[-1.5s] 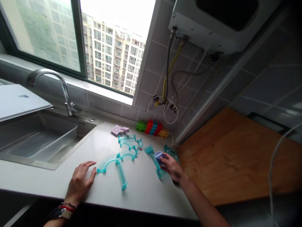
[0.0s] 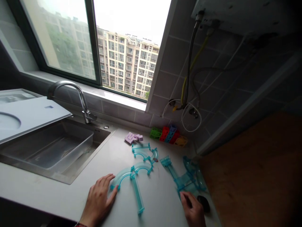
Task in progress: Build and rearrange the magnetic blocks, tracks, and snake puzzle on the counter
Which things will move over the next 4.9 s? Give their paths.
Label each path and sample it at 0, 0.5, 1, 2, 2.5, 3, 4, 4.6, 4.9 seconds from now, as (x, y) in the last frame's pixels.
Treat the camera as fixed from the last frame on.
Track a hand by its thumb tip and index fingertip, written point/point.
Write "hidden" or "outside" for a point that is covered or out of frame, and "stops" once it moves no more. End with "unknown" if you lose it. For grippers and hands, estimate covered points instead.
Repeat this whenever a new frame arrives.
straight teal track: (137, 195) (137, 195) (137, 195) (137, 195) (137, 195) (137, 195) (146, 213) (146, 213) (163, 197)
curved teal track: (122, 175) (122, 175) (122, 175) (122, 175) (122, 175) (122, 175) (128, 192) (127, 189) (126, 189)
left hand: (116, 186)/(115, 177) (116, 187)/(115, 177) (116, 186)/(114, 177) (117, 187)/(116, 178) (113, 184)/(112, 182) (114, 186)/(113, 185) (125, 215)/(133, 197) (125, 210)/(132, 193) (124, 209)/(131, 195)
right hand: (182, 193)/(180, 195) (181, 204)/(178, 206) (184, 206)/(179, 206) (183, 206)/(179, 206) (183, 208)/(179, 209) (145, 199)/(147, 204) (151, 224)/outside (151, 226)/outside (163, 208)/(167, 221)

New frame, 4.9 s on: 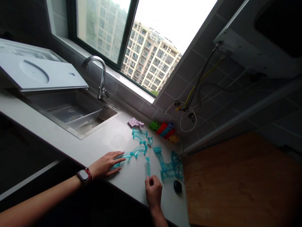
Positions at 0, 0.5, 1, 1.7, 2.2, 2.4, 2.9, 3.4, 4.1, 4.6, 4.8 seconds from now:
straight teal track: (149, 172) (151, 161) (150, 163) stops
curved teal track: (122, 158) (122, 157) (121, 154) (119, 152) (117, 148) (114, 143) (116, 149) (122, 181) (134, 190) (136, 185) (138, 180)
curved teal track: (139, 150) (139, 150) (136, 150) (137, 149) (138, 150) (140, 147) (139, 163) (139, 190) (141, 195) (140, 192) (142, 186)
left hand: (120, 168)/(127, 161) (119, 166)/(125, 159) (117, 162)/(123, 154) (115, 162)/(120, 153) (116, 151)/(113, 152) (115, 149)/(113, 152) (117, 155)/(113, 157) (128, 190)/(124, 177) (137, 200)/(135, 186) (141, 193)/(139, 186) (142, 185)/(140, 180)
right hand: (148, 177)/(148, 186) (143, 158)/(140, 155) (139, 158)/(133, 146) (138, 154)/(133, 145) (138, 152)/(137, 143) (139, 150)/(139, 141) (143, 155)/(138, 152) (140, 195)/(142, 182) (143, 198)/(146, 185) (142, 193)/(144, 182) (143, 187)/(145, 177)

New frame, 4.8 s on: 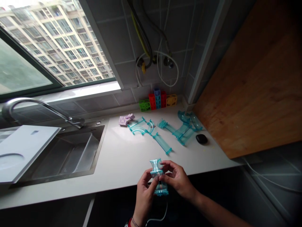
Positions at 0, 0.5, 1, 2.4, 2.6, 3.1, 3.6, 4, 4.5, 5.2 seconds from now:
curved teal track: (155, 172) (156, 162) (143, 109) (143, 114) (142, 113) (146, 114) stops
curved teal track: (161, 176) (162, 164) (146, 108) (146, 113) (145, 113) (149, 114) stops
left hand: (158, 177)/(157, 170) (152, 168)/(151, 159) (140, 160)/(139, 157) (138, 160)/(139, 155) (138, 160)/(139, 155) (138, 161)/(139, 155) (137, 160)/(139, 156) (133, 139)/(138, 135) (141, 130)/(144, 127) (152, 131)/(152, 127)
right hand: (161, 179)/(160, 165) (162, 165)/(161, 154) (146, 109)/(147, 105) (143, 113)/(146, 112) (143, 112)/(146, 111) (155, 127)/(155, 128) (184, 156)/(183, 159) (184, 157)/(182, 161) stops

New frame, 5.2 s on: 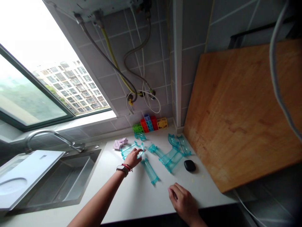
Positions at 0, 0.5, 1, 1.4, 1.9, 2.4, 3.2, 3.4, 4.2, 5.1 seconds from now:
curved teal track: (141, 152) (127, 171) (128, 187) (128, 190) (129, 189) (128, 189) (128, 186) (130, 183) outside outside
curved teal track: (174, 141) (174, 141) (174, 141) (172, 139) (173, 138) (173, 135) hidden hidden outside outside
left hand: (142, 156)/(143, 152) (128, 178)/(129, 172) (127, 197)/(127, 189) (127, 199)/(127, 191) (128, 200)/(128, 191) (127, 200)/(128, 192) (129, 193)/(126, 184) (129, 191)/(127, 185) outside outside
right hand: (171, 190)/(170, 194) (171, 190)/(171, 195) (174, 161)/(175, 160) (168, 142)/(170, 138) (172, 143)/(174, 140) (170, 139)/(173, 139) unknown

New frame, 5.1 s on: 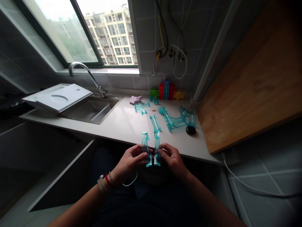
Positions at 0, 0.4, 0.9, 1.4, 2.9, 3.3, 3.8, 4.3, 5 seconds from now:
curved teal track: (146, 149) (146, 147) (145, 147) (146, 149) (147, 156) (146, 159) (148, 161) (157, 128) (166, 98)
curved teal track: (157, 148) (157, 147) (158, 146) (153, 148) (150, 148) (148, 150) (149, 152) (158, 122) (165, 95)
left hand: (147, 153)/(149, 148) (148, 157)/(150, 149) (149, 157)/(150, 149) (149, 158)/(149, 148) (131, 147)/(142, 150) (131, 149)/(140, 149) (132, 156)/(144, 153) (145, 122)/(156, 119) (140, 110)/(143, 109)
right hand: (158, 150)/(158, 151) (158, 150)/(156, 150) (158, 150)/(156, 150) (155, 152)/(150, 152) (164, 155)/(155, 154) (164, 159)/(157, 157) (168, 160)/(157, 154) (168, 138)/(163, 125) (167, 99)/(168, 95)

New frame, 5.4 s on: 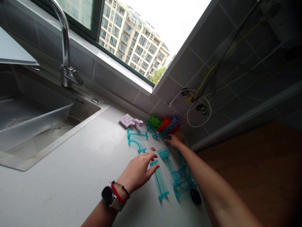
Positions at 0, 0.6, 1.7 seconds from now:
left hand: (158, 165)/(157, 159) (157, 166)/(155, 159) (156, 173)/(154, 165)

